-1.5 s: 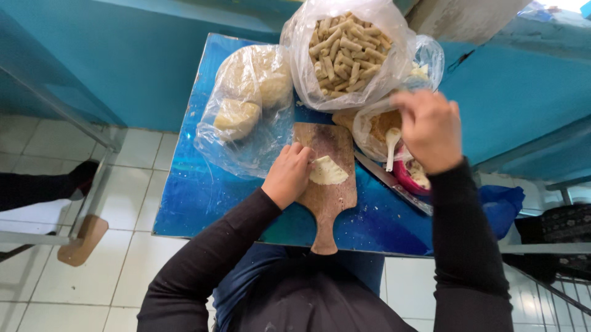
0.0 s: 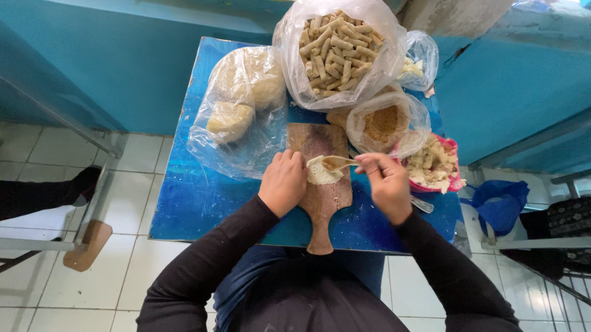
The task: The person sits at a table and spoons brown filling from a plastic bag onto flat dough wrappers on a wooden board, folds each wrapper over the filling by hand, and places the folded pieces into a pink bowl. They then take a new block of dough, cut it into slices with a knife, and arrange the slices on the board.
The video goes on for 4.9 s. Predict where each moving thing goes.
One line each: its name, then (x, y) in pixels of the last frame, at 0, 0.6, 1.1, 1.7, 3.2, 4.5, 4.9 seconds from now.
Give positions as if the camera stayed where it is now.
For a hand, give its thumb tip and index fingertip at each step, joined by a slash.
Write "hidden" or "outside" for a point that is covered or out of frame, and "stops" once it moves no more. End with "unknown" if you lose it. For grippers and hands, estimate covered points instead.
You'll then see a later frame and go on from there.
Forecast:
white plastic spoon: (338, 164) (407, 115) (379, 148) stops
dough wrapper for a filled roll: (324, 171) (326, 172) (325, 171) (323, 170) (322, 165) (319, 164) (317, 159)
left hand: (305, 171)/(301, 168) (314, 169)/(315, 158) (317, 171)/(322, 158) (314, 177)/(321, 170) (311, 178)/(314, 173) (309, 167)/(311, 165) (307, 166)/(316, 148)
right hand: (365, 160)/(358, 158) (405, 136)/(409, 116) (332, 174)/(334, 166) (333, 168)/(328, 158) (326, 174)/(325, 172) (323, 168)/(319, 162) (329, 166)/(319, 157)

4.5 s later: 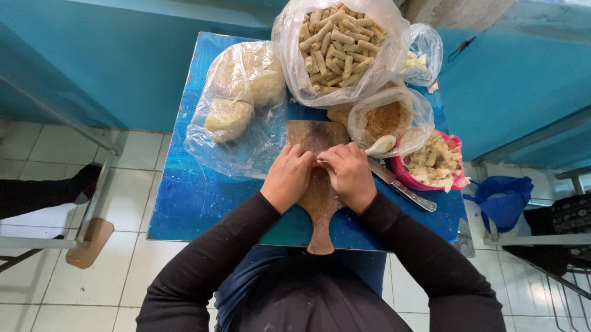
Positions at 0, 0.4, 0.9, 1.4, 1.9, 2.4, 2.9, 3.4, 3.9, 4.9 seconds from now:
white plastic spoon: (380, 146) (380, 146) (380, 146) (380, 146) (380, 146) (380, 146) (380, 146) (392, 140) (387, 121) (383, 126)
dough wrapper for a filled roll: (319, 161) (318, 157) (320, 164) (323, 161) (324, 159) (321, 159) (320, 157) (327, 104) hidden hidden
large plastic bag of rolls: (340, 49) (340, 49) (340, 49) (340, 49) (340, 49) (340, 49) (340, 49) (340, 49) (341, 45) (344, 34)
left hand: (310, 165)/(312, 163) (308, 163)/(316, 145) (315, 167)/(316, 161) (319, 165)/(319, 158) (317, 165)/(321, 154) (321, 165)/(318, 152) (318, 163)/(318, 150) (324, 112)/(326, 99) (325, 105)/(331, 81) (335, 84)/(348, 64)
right hand: (324, 165)/(320, 160) (329, 164)/(319, 155) (326, 168)/(324, 156) (328, 162)/(327, 156) (328, 166)/(326, 151) (328, 164)/(325, 153) (326, 171)/(332, 139) (359, 161)/(351, 155) (383, 136)/(377, 125) (381, 138)/(380, 129)

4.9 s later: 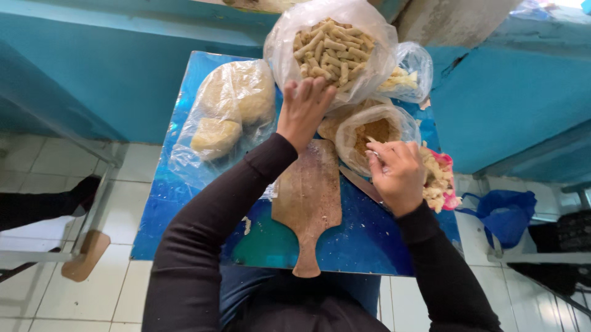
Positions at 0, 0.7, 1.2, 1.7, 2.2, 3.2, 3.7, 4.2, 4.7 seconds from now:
small stack of dough wrappers: hidden hidden hidden hidden (210, 131) (316, 211) (312, 180) (304, 167) (301, 168)
left hand: (324, 101)/(336, 82) (212, 175)/(211, 176) (217, 142)/(222, 109) (206, 134)/(220, 116) (211, 124)/(211, 102) (295, 224)/(310, 215) (257, 193)/(238, 164) (276, 135)/(315, 144) (286, 147)/(313, 147)
right hand: (371, 155)/(370, 146) (360, 159)/(374, 135) (361, 156)/(375, 134) (361, 158)/(373, 137) (360, 158)/(370, 138) (315, 197)/(297, 178) (324, 180)/(318, 156) (315, 166)/(315, 143) (306, 177)/(306, 171)

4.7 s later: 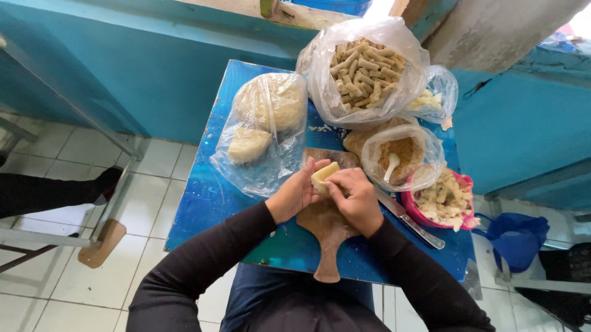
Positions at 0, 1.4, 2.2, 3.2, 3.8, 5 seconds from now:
small stack of dough wrappers: (324, 176) (305, 158) (318, 169) (329, 177) (328, 177) (310, 164)
thin dough wrapper: hidden (326, 179) (337, 186) hidden hidden hidden
left hand: (312, 156)/(336, 158) (299, 165)/(297, 140) (312, 166)/(313, 152) (316, 181)/(319, 152) (323, 192)/(318, 149) (298, 175)/(285, 135)
right hand: (328, 186)/(329, 180) (327, 195)/(325, 187) (373, 164)/(366, 159) (330, 190)/(332, 183) (338, 188)/(336, 182) (334, 200)/(334, 195)

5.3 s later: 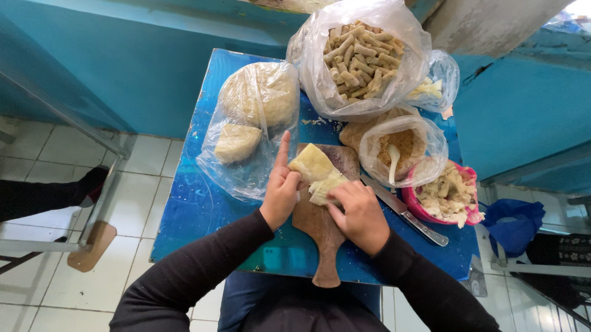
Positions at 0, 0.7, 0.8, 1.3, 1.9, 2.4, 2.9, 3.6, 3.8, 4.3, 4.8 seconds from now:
small stack of dough wrappers: (310, 163) (327, 176) (328, 176) (328, 177) (310, 163) (312, 165) (322, 173) (310, 163) (310, 163) (313, 166) (326, 175)
thin dough wrapper: hidden hidden hidden hidden hidden (329, 188) (323, 203) (318, 212) (318, 212) hidden hidden
thin dough wrapper: hidden hidden hidden hidden hidden hidden hidden (329, 188) (327, 188) (328, 193) (329, 201)
left hand: (298, 177)/(285, 134) (314, 192)/(311, 145) (316, 193)/(313, 146) (316, 191)/(314, 147) (292, 174)/(281, 133) (295, 175)/(286, 133) (309, 182)/(301, 139) (297, 173)/(285, 134) (298, 173)/(286, 133) (299, 173)/(288, 136) (312, 187)/(304, 140)
right hand: (328, 206)/(329, 197) (335, 190)/(331, 181) (330, 195)/(333, 181) (336, 192)/(337, 183) (350, 186)/(352, 184) (329, 207)/(329, 199) (325, 230)/(334, 210) (333, 202)/(333, 198) (330, 205)/(331, 201) (341, 193)/(343, 190) (352, 181)/(360, 177)

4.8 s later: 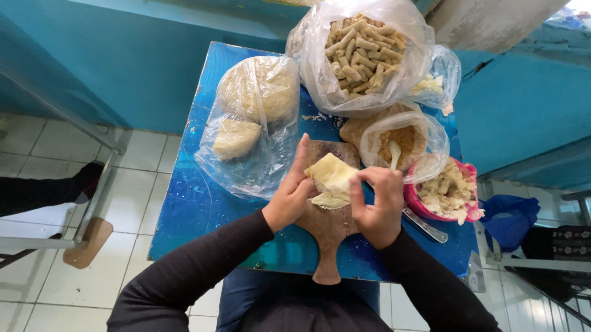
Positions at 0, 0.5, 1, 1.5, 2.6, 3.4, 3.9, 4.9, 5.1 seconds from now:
small stack of dough wrappers: (326, 172) (325, 171) (324, 171) (324, 171) (317, 172) (315, 171) (314, 178) (332, 212) (324, 213)
torn dough wrapper: hidden hidden hidden hidden (342, 179) (335, 182) (381, 204) (373, 200) hidden
left hand: (311, 184)/(304, 137) (325, 183)/(309, 139) (325, 184)/(307, 139) (322, 184)/(305, 139) (315, 184)/(305, 136) (319, 182)/(310, 140) (301, 189)/(290, 147) (330, 225)/(306, 179) (314, 221)/(288, 181)
right hand: (353, 178)/(360, 174) (334, 191)/(335, 178) (334, 189)/(333, 183) (331, 195)/(329, 183) (368, 166)/(363, 165) (338, 196)/(340, 174) (384, 221)/(380, 203) (348, 218)/(342, 218) (367, 203)/(358, 204)

